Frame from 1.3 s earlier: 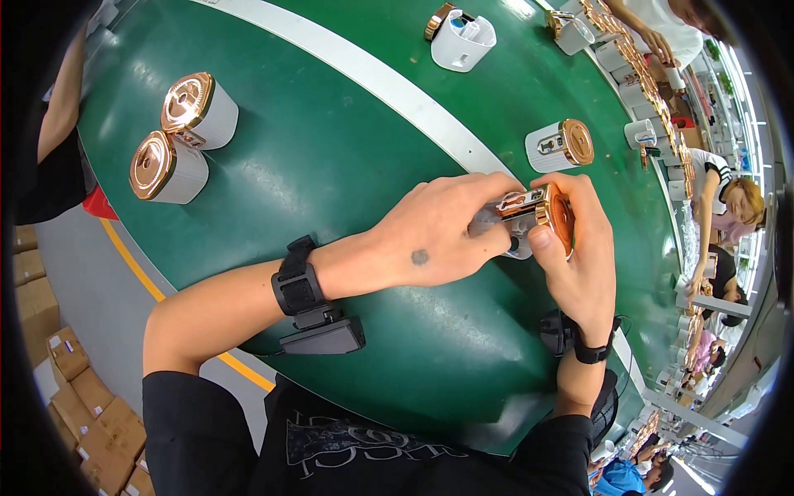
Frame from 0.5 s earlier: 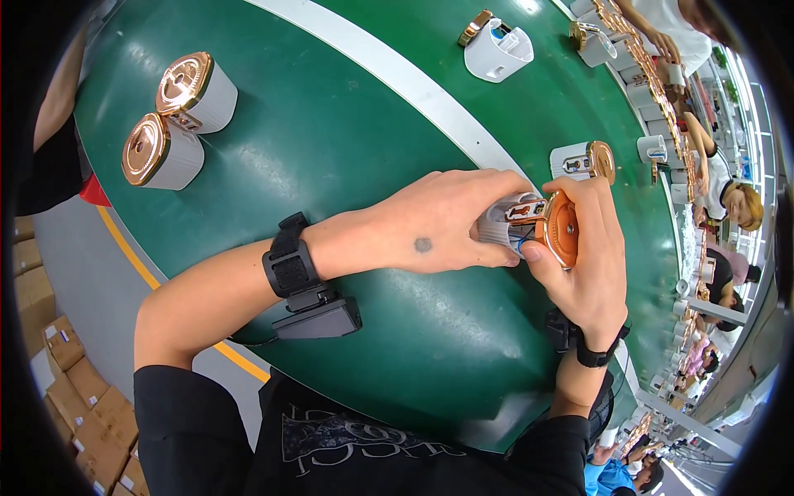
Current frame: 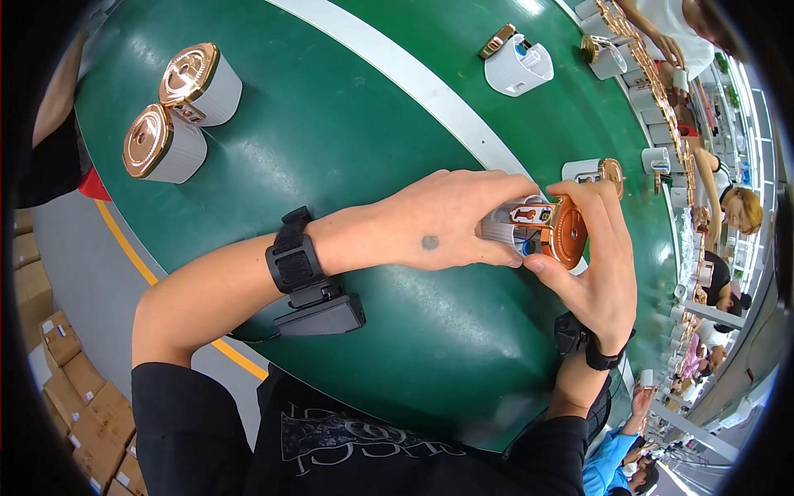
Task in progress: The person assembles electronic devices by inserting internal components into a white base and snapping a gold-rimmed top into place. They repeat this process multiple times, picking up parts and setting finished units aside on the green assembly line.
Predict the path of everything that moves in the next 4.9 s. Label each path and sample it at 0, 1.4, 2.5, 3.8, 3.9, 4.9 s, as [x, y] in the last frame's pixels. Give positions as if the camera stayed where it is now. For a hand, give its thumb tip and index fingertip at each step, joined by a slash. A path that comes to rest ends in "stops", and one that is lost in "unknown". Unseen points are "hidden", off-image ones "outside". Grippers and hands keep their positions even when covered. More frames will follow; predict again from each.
white device with gold top: [536, 229] [510, 224] [489, 42] [538, 83] stops
white device with gold top: [517, 64] [517, 64] [561, 133] [513, 222] [511, 219] [515, 192]
left hand: [509, 260]/[538, 196] [527, 233]/[524, 210] [466, 81]/[458, 22] [501, 235]/[531, 155] [499, 234]/[526, 157] [484, 223]/[522, 162]
right hand: [519, 261]/[558, 191] [469, 246]/[526, 146] [553, 153]/[580, 126] [523, 267]/[531, 168] [529, 262]/[537, 165] [601, 189]/[541, 189]

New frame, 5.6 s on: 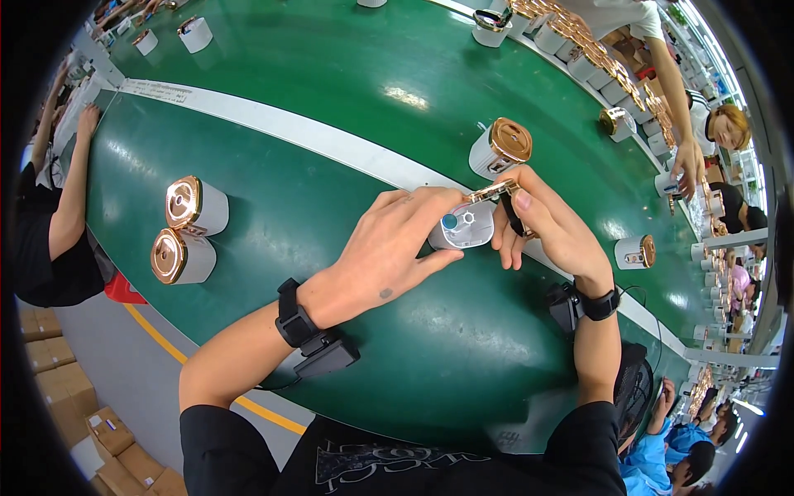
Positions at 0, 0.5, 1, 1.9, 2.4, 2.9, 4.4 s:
left hand: [453, 256]/[461, 199] [449, 248]/[455, 204] [467, 251]/[458, 175] [465, 253]/[465, 199] [466, 252]/[474, 199] [470, 257]/[464, 196] [456, 255]/[447, 193]
right hand: [514, 183]/[493, 194] [510, 184]/[499, 197] [520, 180]/[507, 194] [518, 178]/[509, 187] [519, 175]/[515, 186] [507, 183]/[516, 185] [472, 225]/[487, 190]

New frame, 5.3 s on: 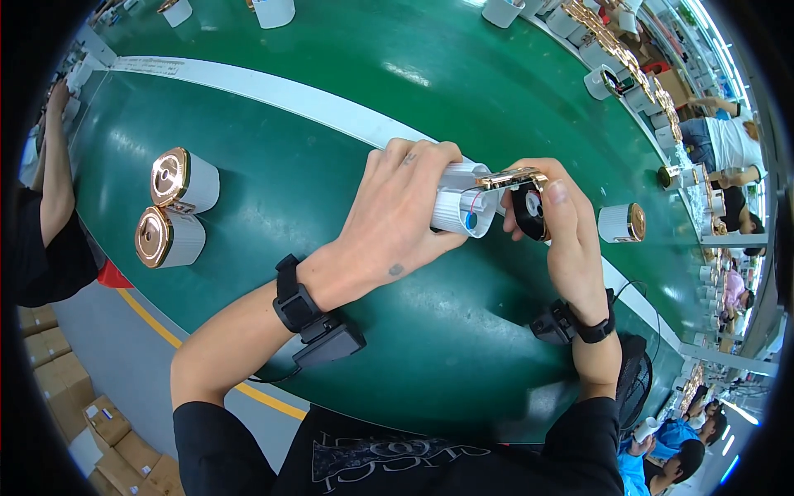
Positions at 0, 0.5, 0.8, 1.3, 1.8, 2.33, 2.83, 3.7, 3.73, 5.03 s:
white device with gold top: [474, 202] [454, 190] [436, 185] [429, 177] [432, 177] [417, 175] [388, 155] [393, 154] [395, 156] [388, 167]
left hand: [449, 221]/[457, 158] [460, 236]/[454, 170] [432, 214]/[439, 161] [412, 207]/[410, 149] [415, 204]/[399, 150] [410, 205]/[389, 151] [401, 189]/[392, 127] [388, 188]/[383, 125] stops
right hand: [543, 176]/[509, 178] [523, 155]/[488, 168] [493, 152]/[466, 180] [466, 155]/[471, 156] [468, 169]/[476, 168] [445, 173]/[465, 152] [422, 150]/[435, 114] [406, 153]/[430, 109] [404, 154]/[429, 109] [381, 207]/[400, 114]

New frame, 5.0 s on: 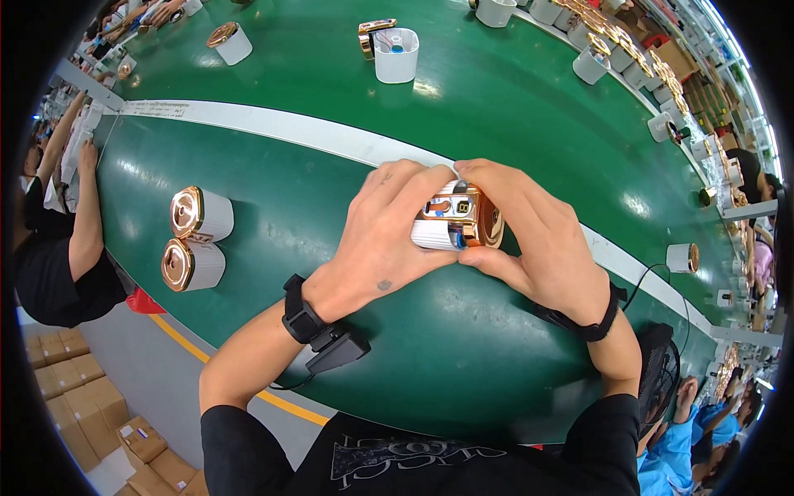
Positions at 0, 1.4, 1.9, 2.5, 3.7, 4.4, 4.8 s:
white device with gold top: [457, 217] [495, 212] [494, 201] [571, 193] [606, 208] [596, 171] [612, 193]
white device with gold top: [393, 53] [393, 53] [393, 53] [393, 53] [454, 206] [456, 206] [463, 207]
left hand: [455, 238]/[450, 176] [495, 252]/[468, 184] [477, 233]/[462, 184] [468, 224]/[469, 191] [463, 234]/[451, 168] [456, 241]/[460, 171] [454, 250]/[462, 179]
right hand: [460, 258]/[470, 173] [519, 155]/[479, 169] [501, 153]/[493, 160] [530, 124]/[560, 86] [603, 234]/[614, 187] [576, 167]/[592, 139] [606, 182]/[620, 153]

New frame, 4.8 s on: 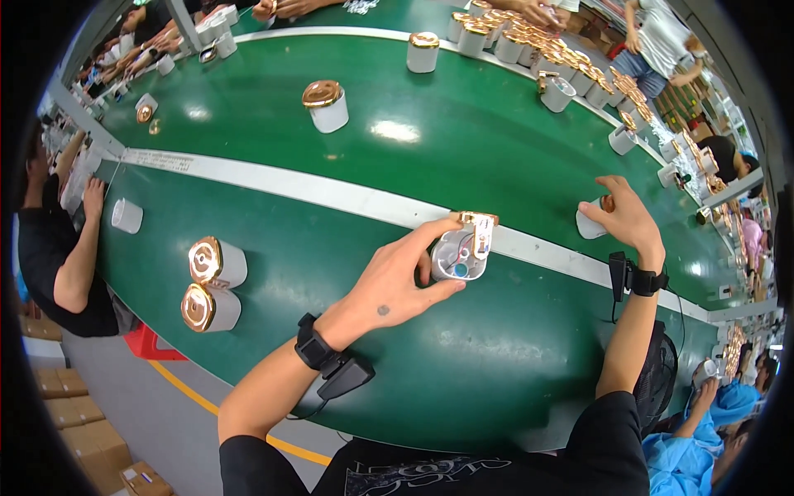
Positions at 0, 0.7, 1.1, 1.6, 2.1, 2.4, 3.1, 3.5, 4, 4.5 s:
white device with gold top: [593, 218] [623, 238] stops
white device with gold top: [462, 250] [445, 273] [455, 276] [460, 275] [464, 276] [462, 270] [467, 271] [466, 275] [465, 271] [456, 259]
left hand: [455, 290]/[457, 226] [432, 270]/[433, 237] [445, 285]/[447, 259] [457, 269]/[463, 251] [466, 315]/[465, 256] [459, 306]/[458, 247] [462, 307]/[462, 246] [462, 307]/[456, 251] [459, 306]/[455, 243] [446, 300]/[444, 244]
right hand: [587, 209]/[597, 180] [480, 296]/[460, 252] [460, 291]/[462, 248] [467, 276]/[460, 233] [473, 274]/[469, 229] [470, 273]/[473, 227] [482, 266]/[479, 222] [466, 289]/[467, 236] [474, 275]/[476, 228] [493, 213]/[475, 213]

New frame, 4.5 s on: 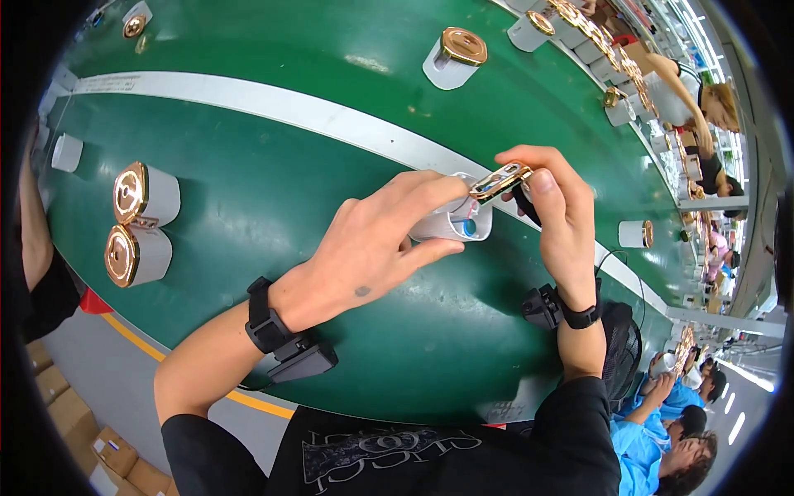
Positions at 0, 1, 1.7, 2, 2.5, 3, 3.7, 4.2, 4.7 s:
white device with gold top: [468, 207] [475, 215] [482, 219] [461, 215] [475, 244] [486, 238] [481, 254] [480, 262] [508, 258]
left hand: [448, 253]/[461, 188] [461, 252]/[463, 215] [459, 251]/[477, 203] [453, 238]/[454, 198] [455, 248]/[453, 221] [463, 240]/[468, 218] [469, 257]/[450, 250] [470, 267]/[449, 239] [488, 275]/[488, 225]
right hand: [535, 166]/[501, 159] [503, 208]/[511, 166] [550, 198]/[504, 180] [507, 217]/[490, 191] [497, 233]/[504, 206] [517, 221]/[520, 201] [519, 239]/[521, 221] [512, 253]/[532, 231] [527, 259]/[549, 229]

